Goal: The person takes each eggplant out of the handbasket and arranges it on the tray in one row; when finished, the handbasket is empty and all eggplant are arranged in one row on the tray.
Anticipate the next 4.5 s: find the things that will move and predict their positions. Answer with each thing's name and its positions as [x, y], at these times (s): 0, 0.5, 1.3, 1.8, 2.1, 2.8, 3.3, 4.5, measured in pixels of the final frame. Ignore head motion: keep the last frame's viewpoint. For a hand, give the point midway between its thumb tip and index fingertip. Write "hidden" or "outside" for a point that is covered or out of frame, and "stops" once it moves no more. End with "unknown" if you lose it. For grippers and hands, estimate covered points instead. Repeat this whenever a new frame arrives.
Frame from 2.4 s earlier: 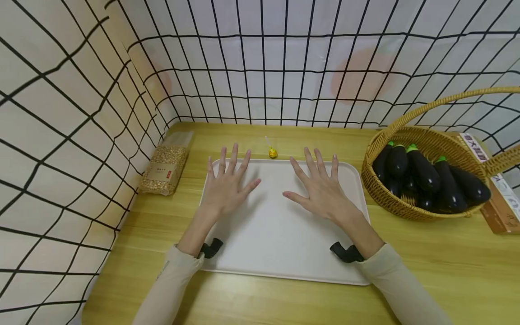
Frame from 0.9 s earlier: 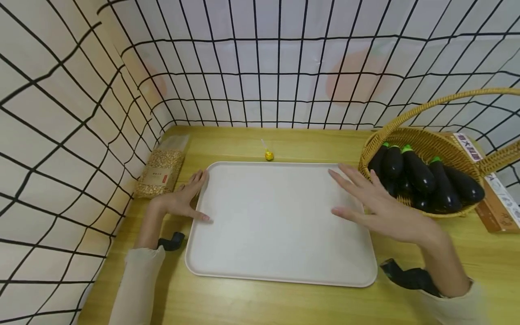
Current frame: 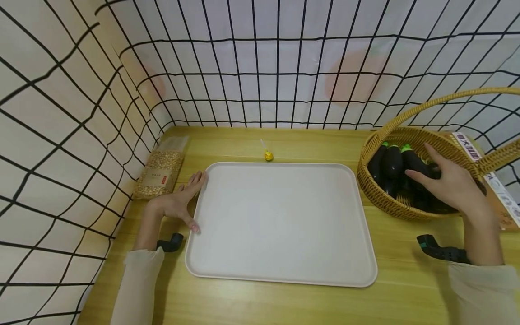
dark purple eggplant with green stem: [415, 166] [414, 166] [411, 157] [414, 162] [420, 173] [311, 196] [237, 190] [221, 191]
right hand: [420, 157] [410, 160] [413, 152] [421, 153] [425, 167] [314, 192] [237, 190] [222, 196]

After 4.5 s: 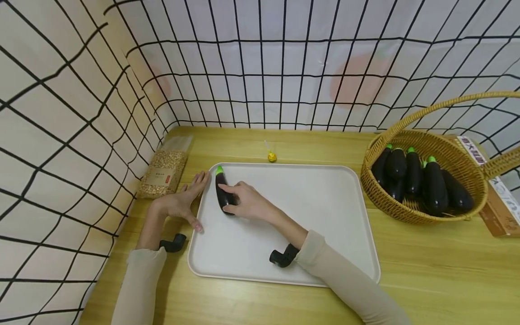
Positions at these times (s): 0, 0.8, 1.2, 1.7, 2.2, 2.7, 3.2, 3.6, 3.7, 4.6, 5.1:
right hand: [226, 196] [220, 194] [220, 193] [259, 183] [353, 184] [440, 169] [439, 176] [431, 176] stops

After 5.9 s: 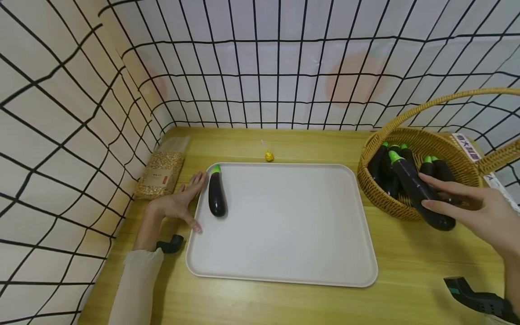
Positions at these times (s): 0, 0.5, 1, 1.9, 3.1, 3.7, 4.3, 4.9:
dark purple eggplant with green stem: [421, 191] [348, 198] [263, 187] [236, 188] [228, 190] stops
right hand: [423, 186] [350, 193] [263, 184] [234, 185] [234, 187] [323, 180] [408, 167] [403, 154]

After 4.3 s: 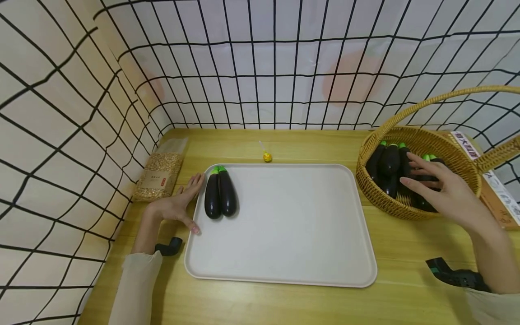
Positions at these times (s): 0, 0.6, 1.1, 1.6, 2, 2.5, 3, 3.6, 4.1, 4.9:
dark purple eggplant with green stem: [390, 160] [390, 160] [390, 160] [391, 160] [390, 159] [392, 160] [398, 167] [414, 196] [341, 201] [246, 190]
right hand: [406, 166] [401, 153] [393, 153] [394, 157] [392, 157] [396, 157] [402, 162] [428, 192] [351, 198] [248, 189]

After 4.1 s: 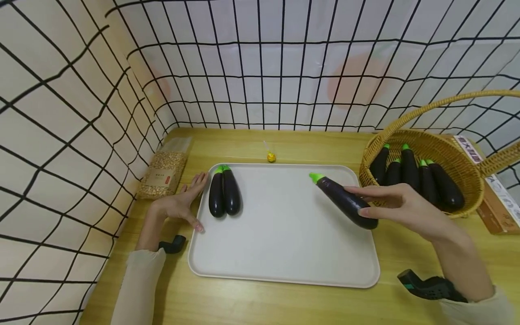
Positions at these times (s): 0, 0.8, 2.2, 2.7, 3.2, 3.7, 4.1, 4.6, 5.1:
dark purple eggplant with green stem: [346, 201] [250, 189] [244, 191] stops
right hand: [356, 199] [253, 189] [244, 190] [269, 186] [370, 183] [425, 166] [418, 166] [411, 165] [411, 169]

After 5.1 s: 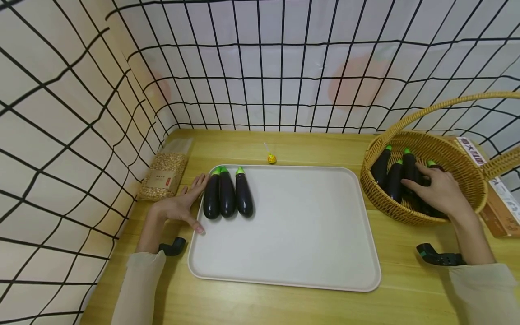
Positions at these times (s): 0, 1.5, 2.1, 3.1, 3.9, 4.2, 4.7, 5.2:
dark purple eggplant with green stem: [410, 172] [406, 162] [415, 170] [277, 193] [258, 192] stops
right hand: [413, 170] [411, 163] [422, 165] [279, 190] [259, 189] [258, 188] [260, 185] [315, 187]

